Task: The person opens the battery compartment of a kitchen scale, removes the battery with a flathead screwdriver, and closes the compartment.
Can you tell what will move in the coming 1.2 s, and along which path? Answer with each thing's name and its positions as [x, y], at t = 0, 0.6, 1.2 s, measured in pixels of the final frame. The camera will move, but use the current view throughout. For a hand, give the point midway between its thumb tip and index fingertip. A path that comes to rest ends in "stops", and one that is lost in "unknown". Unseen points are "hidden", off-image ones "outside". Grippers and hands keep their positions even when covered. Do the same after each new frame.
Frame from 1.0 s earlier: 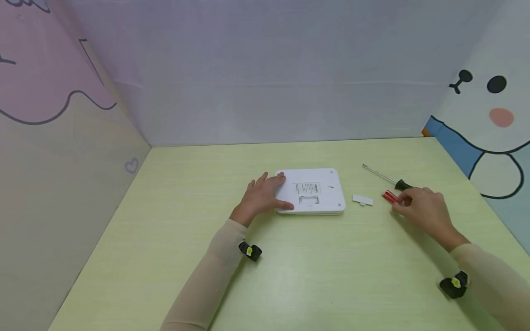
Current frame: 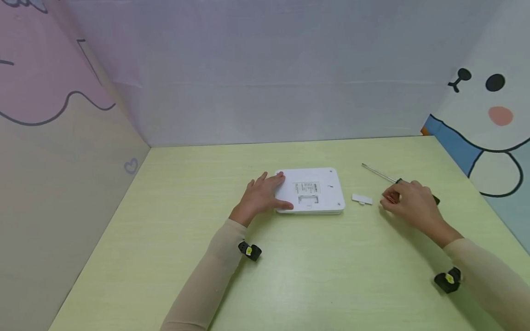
right hand: [384, 201] [368, 202] [365, 196]

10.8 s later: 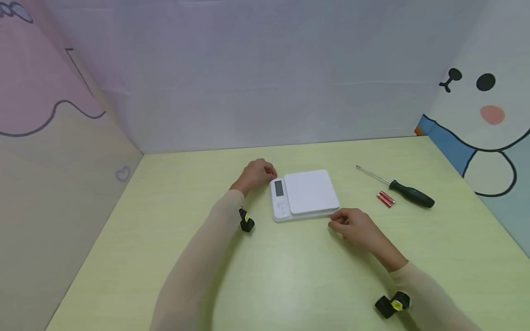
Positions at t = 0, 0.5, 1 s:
left hand: [274, 177] [274, 184] [275, 196]
right hand: [329, 223] [332, 218] [331, 209]

